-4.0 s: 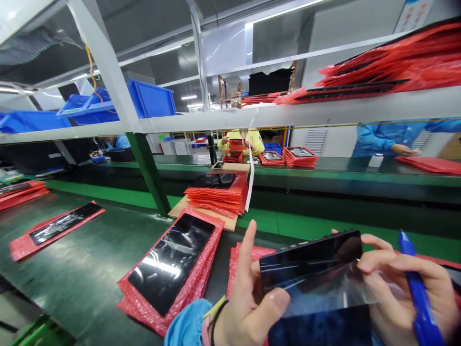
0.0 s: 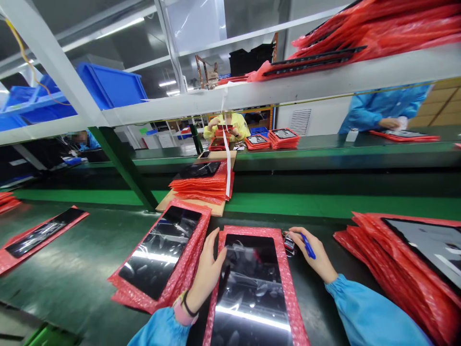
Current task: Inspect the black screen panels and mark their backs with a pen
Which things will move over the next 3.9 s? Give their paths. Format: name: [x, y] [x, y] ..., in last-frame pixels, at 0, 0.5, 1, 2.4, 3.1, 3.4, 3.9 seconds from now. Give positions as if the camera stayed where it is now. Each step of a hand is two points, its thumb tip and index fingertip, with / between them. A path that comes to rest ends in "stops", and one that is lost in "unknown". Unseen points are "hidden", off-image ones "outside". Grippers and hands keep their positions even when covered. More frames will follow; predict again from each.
blue pen: [308, 246] [287, 296] [297, 295] [314, 321] [312, 309] [335, 315] [385, 303]
black screen panel: [251, 291] [241, 297] [236, 294] [154, 251] stops
black screen panel: hidden hidden hidden [252, 307] [255, 302] [258, 296] [266, 264]
red bubble wrap sleeve: [256, 288] [246, 290] [236, 293] [153, 253] stops
left hand: [224, 247]/[219, 231] [220, 281]/[218, 274] [224, 265]/[227, 251] [224, 285]/[225, 270] [238, 278]/[236, 269] [247, 278]/[246, 248] [239, 234]/[232, 210]
right hand: [290, 232]/[290, 231] [268, 288]/[264, 271] [277, 283]/[273, 268] [268, 311]/[288, 331] [273, 295]/[286, 314] [292, 292]/[295, 301] [326, 256]/[308, 248]

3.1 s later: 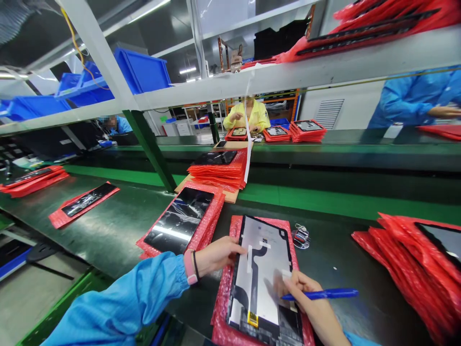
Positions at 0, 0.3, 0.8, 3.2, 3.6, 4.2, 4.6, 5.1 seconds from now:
blue pen: [321, 294] [345, 302] [405, 297] hidden hidden [310, 223] [326, 229] [360, 261]
black screen panel: [264, 279] [267, 274] [279, 246] [367, 228] [308, 217] [251, 188] [253, 183] [261, 189]
left hand: [250, 256]/[248, 249] [258, 257]/[258, 232] [256, 215]/[249, 194] [257, 199]/[258, 204] [228, 189]/[230, 189] [225, 221]/[228, 221] [210, 198]/[213, 198] [200, 182]/[204, 181]
right hand: [282, 276]/[294, 295] [302, 276]/[304, 285] [344, 246]/[325, 238] unknown

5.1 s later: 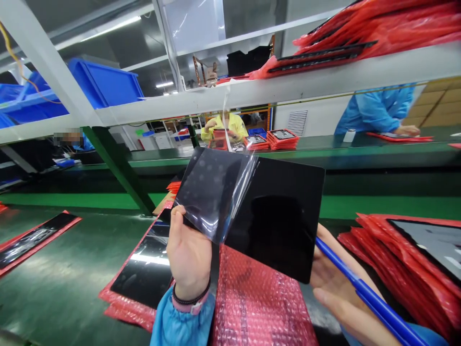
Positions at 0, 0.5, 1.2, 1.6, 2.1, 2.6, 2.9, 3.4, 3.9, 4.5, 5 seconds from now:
blue pen: [367, 293] [382, 298] [417, 321] [371, 286] [339, 298] [338, 286] [393, 311] [418, 316] [410, 262] [363, 242] [340, 225]
black screen panel: [249, 211] [252, 218] [241, 240] [259, 264] [260, 265] [261, 263] [269, 272] [275, 273] [297, 275] [291, 267] [281, 268]
left hand: [178, 209]/[182, 209] [182, 205]/[184, 203] [177, 205]/[177, 204] [195, 212]/[209, 214] [202, 223]/[218, 223] [217, 234]/[227, 237] [226, 245]/[239, 254] [234, 254]/[245, 261] [255, 266]/[221, 218] [271, 289]/[244, 235] [231, 233]/[241, 215]
right hand: [311, 272]/[307, 217] [303, 258]/[301, 247] [322, 265]/[303, 263] [302, 245]/[287, 245] [280, 272]/[280, 223] [289, 286]/[298, 257] [318, 287]/[315, 299] [321, 284]/[330, 297] [340, 247]/[387, 261] [324, 231]/[349, 225] unknown

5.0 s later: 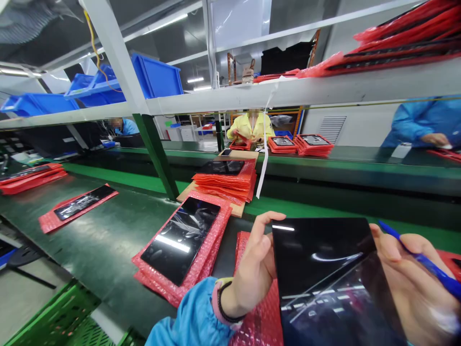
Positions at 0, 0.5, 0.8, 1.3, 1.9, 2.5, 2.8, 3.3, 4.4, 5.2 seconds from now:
blue pen: [402, 253] [377, 236] [366, 228] [393, 266] [308, 274] [335, 263] [337, 266] [333, 267] outside [346, 345]
black screen panel: [333, 284] [330, 283] [332, 288] [328, 307] [274, 320] [275, 314] [275, 315] [179, 238] [186, 239] [186, 239]
red bubble wrap sleeve: [259, 308] [259, 308] [259, 308] [259, 308] [259, 308] [289, 327] [285, 326] [182, 243] [186, 241] [186, 241]
left hand: [273, 234]/[283, 218] [267, 219]/[275, 208] [267, 216]/[275, 207] [262, 220]/[270, 213] [239, 283]/[235, 275] [245, 271]/[236, 276] [253, 276]/[248, 254] [174, 221]/[178, 209] [245, 273]/[244, 263] [252, 271]/[245, 256]

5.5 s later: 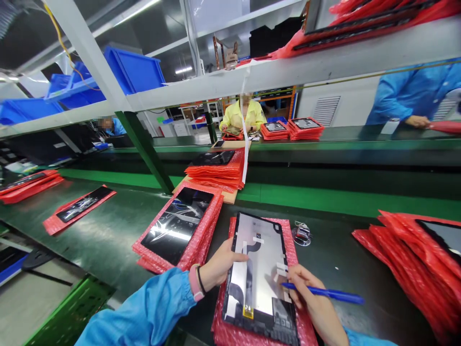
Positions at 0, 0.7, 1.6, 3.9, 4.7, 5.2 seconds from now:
blue pen: [324, 292] [350, 292] [367, 237] [322, 253] [358, 267] [382, 281]
black screen panel: [261, 276] [257, 256] [265, 197] [252, 190] [250, 191] [255, 212]
left hand: [253, 261]/[251, 243] [238, 229]/[238, 215] [251, 200]/[253, 195] [207, 222]/[208, 220] [193, 193]/[194, 191] [197, 187]/[197, 188]
right hand: [289, 271]/[290, 283] [313, 257]/[307, 250] [315, 204]/[315, 186] [286, 235]/[340, 196] [310, 244]/[314, 201] [311, 235]/[310, 244]

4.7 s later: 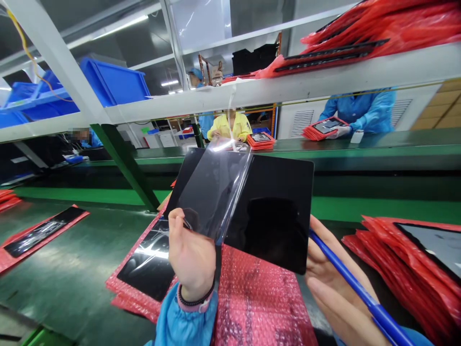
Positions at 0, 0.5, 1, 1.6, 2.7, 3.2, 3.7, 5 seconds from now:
blue pen: [360, 291] [387, 306] [415, 324] [366, 302] [388, 295] [391, 265] [369, 245] hidden
black screen panel: [241, 207] [248, 229] [242, 232] [264, 259] [273, 265] [293, 259] [295, 261] [283, 261]
left hand: [179, 216]/[180, 213] [184, 207]/[184, 209] [186, 203]/[186, 208] [206, 216]/[220, 221] [230, 244]/[242, 250] [258, 267]/[202, 224] [264, 280]/[249, 238] [232, 222]/[229, 197]
right hand: [309, 267]/[307, 216] [309, 257]/[308, 265] [319, 261]/[302, 265] [295, 261]/[284, 259] [329, 270]/[343, 275] [335, 233]/[360, 230] [326, 226]/[343, 218] unknown

